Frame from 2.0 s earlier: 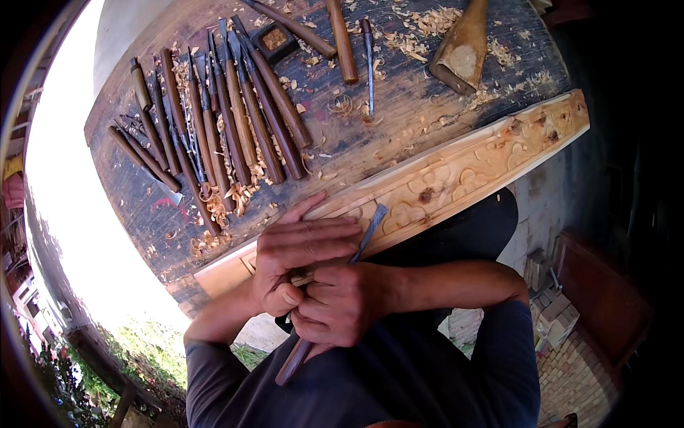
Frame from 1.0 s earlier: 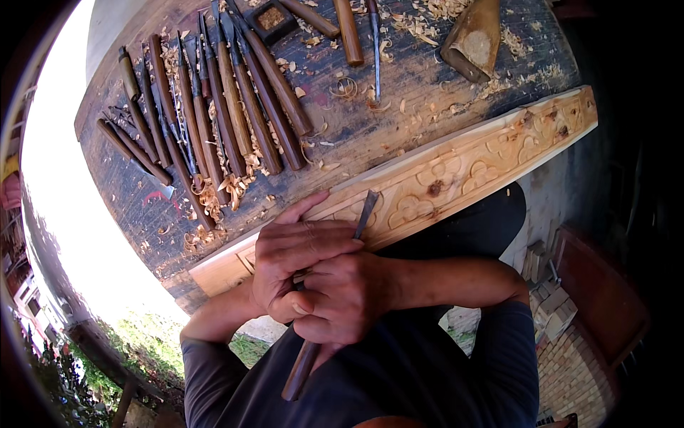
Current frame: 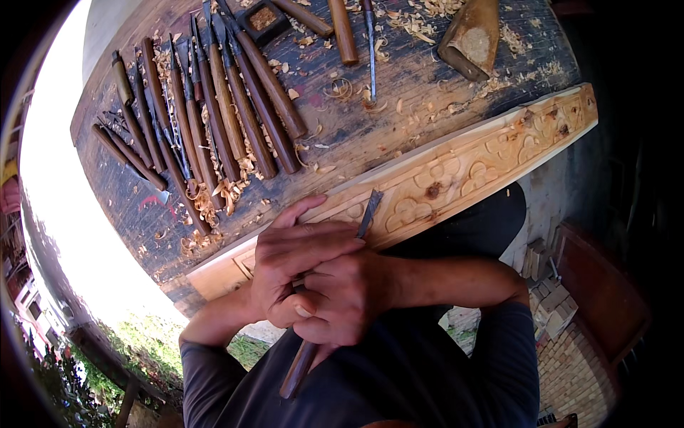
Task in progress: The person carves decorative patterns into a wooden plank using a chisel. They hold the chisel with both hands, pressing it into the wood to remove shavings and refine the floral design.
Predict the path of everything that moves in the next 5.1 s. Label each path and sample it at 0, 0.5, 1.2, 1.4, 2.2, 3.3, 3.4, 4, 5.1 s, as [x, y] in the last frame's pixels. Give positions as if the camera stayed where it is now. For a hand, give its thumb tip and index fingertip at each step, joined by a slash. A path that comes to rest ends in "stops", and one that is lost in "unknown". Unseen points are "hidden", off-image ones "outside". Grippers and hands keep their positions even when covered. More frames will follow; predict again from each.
flat chisel with dark wooden handle: [332, 291] [333, 290] [333, 293] [334, 294] [344, 283] [335, 297] [336, 297] [344, 294] [348, 290]
left hand: [314, 307]/[353, 241] [314, 315]/[355, 241] [304, 339]/[351, 243] [308, 335]/[351, 242] [344, 303]/[363, 231] [304, 324]/[347, 241] [306, 321]/[349, 242] [312, 327]/[356, 238] [332, 376]/[358, 245]
right hand: [312, 334]/[322, 312] [311, 365]/[316, 311] [306, 345]/[325, 315] [308, 361]/[315, 312] [314, 341]/[332, 307] [315, 342]/[328, 315] [315, 351]/[322, 313] stops

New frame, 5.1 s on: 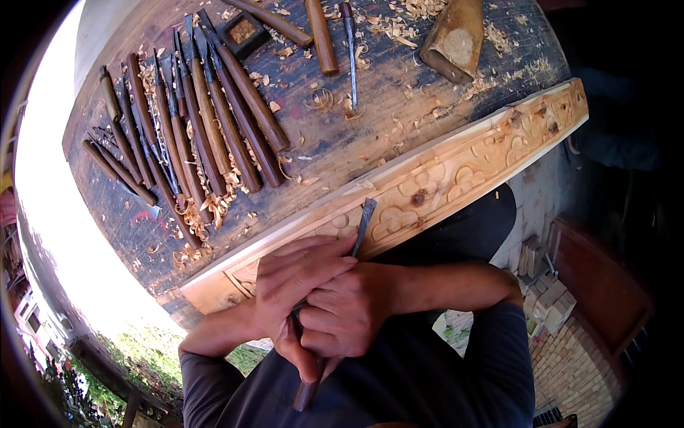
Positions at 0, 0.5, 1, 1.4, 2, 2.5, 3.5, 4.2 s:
flat chisel with dark wooden handle: [337, 300] [335, 298] [346, 290] [544, 286] [458, 264] [449, 269] [395, 17] [431, 252]
left hand: [324, 384]/[345, 255] [318, 380]/[342, 254] [297, 364]/[340, 239] [413, 292]/[421, 232] [420, 245]/[432, 217] [417, 244]/[423, 219] [428, 234]/[429, 228] [385, 193]/[405, 198]
right hand: [305, 358]/[323, 321] [306, 372]/[319, 320] [302, 340]/[327, 311] [552, 346]/[552, 236] [456, 274]/[455, 246] [447, 267]/[446, 248] outside/[319, 7] [351, 286]/[418, 229]

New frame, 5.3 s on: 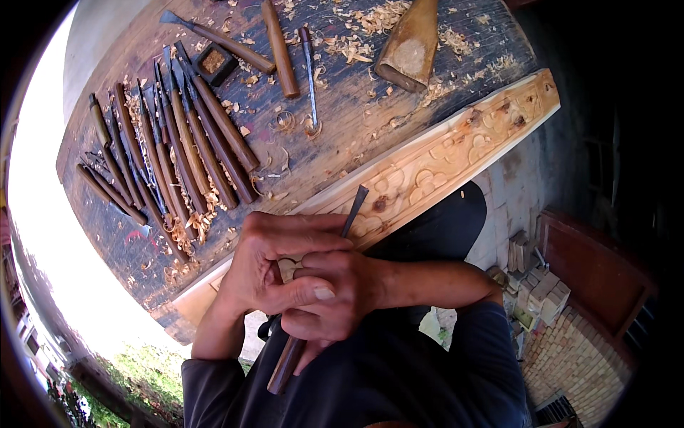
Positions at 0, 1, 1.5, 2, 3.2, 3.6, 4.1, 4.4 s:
flat chisel with dark wooden handle: [321, 287] [318, 279] [330, 285] [471, 296] [373, 292] [507, 260] [479, 215] [475, 180]
left hand: [329, 294]/[336, 243] [312, 274]/[336, 237] [313, 284]/[339, 240] [367, 255]/[381, 227] [352, 263]/[361, 222] [455, 279]/[480, 246] [493, 269]/[512, 186] [491, 213]/[492, 138]
right hand: [297, 356]/[307, 310] [291, 349]/[289, 299] [278, 333]/[317, 312] [459, 322]/[467, 285] [337, 359]/[367, 314] [557, 316]/[522, 239] [518, 231]/[491, 210] [494, 176]/[486, 161]

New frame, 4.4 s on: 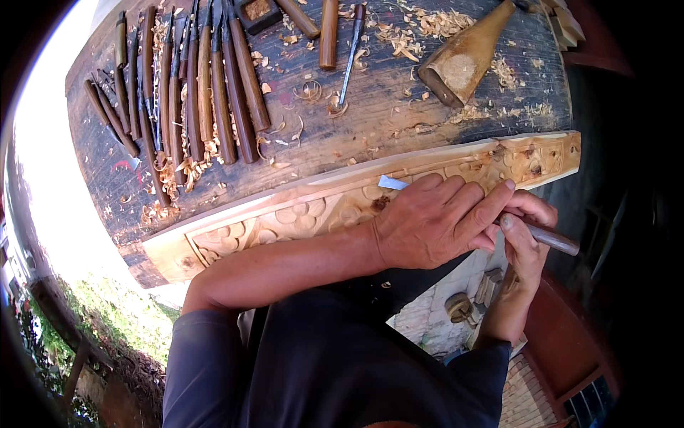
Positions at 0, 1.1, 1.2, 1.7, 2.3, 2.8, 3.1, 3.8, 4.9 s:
flat chisel with dark wooden handle: [481, 212] [474, 189] [467, 186] [482, 194] [478, 188] [473, 185] [466, 184] [478, 190] [476, 198]
left hand: [485, 247]/[512, 179] [471, 204]/[497, 155] [468, 200]/[495, 151] [484, 219]/[506, 168] [476, 204]/[500, 157] [472, 200]/[495, 153] [467, 198]/[487, 153] [484, 211]/[501, 157] [485, 221]/[506, 170]
right hand: [500, 214]/[496, 197] [492, 190]/[482, 183] [488, 188]/[478, 181] [497, 197]/[491, 190] [495, 187]/[486, 182] [491, 183]/[482, 178] [482, 184]/[477, 179] [493, 190]/[486, 185] [496, 200]/[492, 196]

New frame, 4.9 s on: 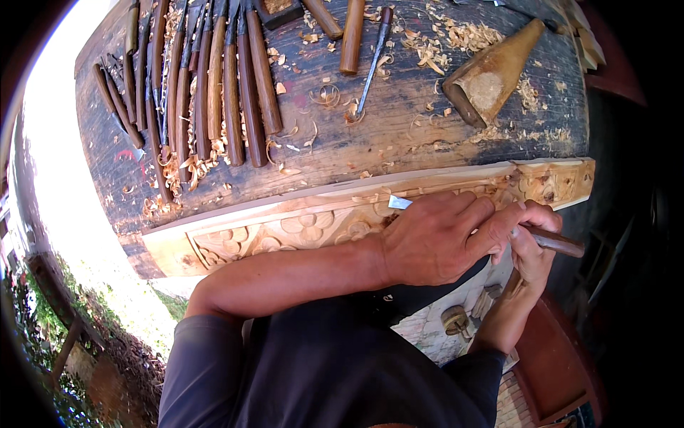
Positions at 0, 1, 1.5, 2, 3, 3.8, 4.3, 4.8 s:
flat chisel with dark wooden handle: [488, 223] [481, 206] [491, 225] [494, 215] [475, 212] [459, 247] [451, 276] [407, 299]
left hand: [494, 248]/[523, 200] [493, 229]/[507, 178] [496, 259]/[523, 205] [498, 244]/[521, 187] [482, 228]/[511, 186] [479, 294]/[498, 239] [432, 285]/[474, 272] [369, 263]/[399, 243]
right hand: [507, 226]/[504, 221] [499, 204]/[490, 200] [508, 226]/[503, 220] [509, 211]/[504, 210] [501, 221]/[495, 206] [471, 267]/[477, 255] [439, 282]/[456, 272] [403, 310]/[417, 293]

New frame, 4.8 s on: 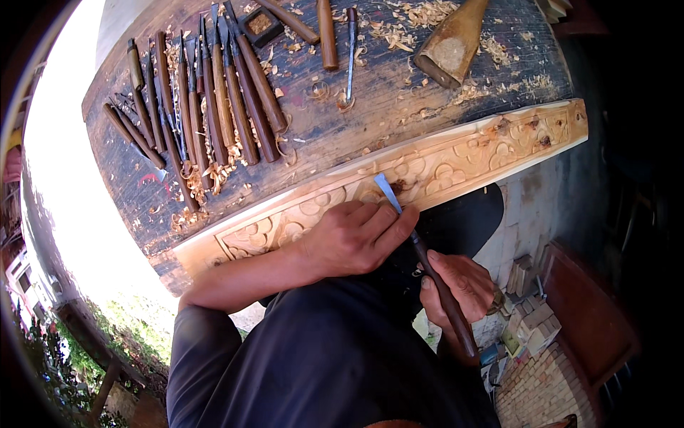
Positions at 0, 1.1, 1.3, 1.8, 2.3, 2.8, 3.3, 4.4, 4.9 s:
flat chisel with dark wooden handle: [429, 260] [425, 259] [425, 259] [419, 257] [442, 250] [407, 251] [421, 232] [426, 204] [421, 199]
left hand: [387, 235]/[409, 208] [385, 232]/[403, 208] [385, 233]/[403, 207] [382, 221]/[405, 201] [402, 252]/[429, 243] [414, 282]/[432, 231] [415, 273]/[435, 210] [417, 237]/[419, 161] [418, 228]/[413, 158]
right hand: [427, 272]/[435, 250] [422, 270]/[430, 248] [421, 270]/[429, 249] [418, 264]/[424, 243] [438, 284]/[440, 251] [426, 269]/[424, 245] [450, 240]/[436, 222] [438, 192]/[416, 195] [437, 186]/[418, 191]

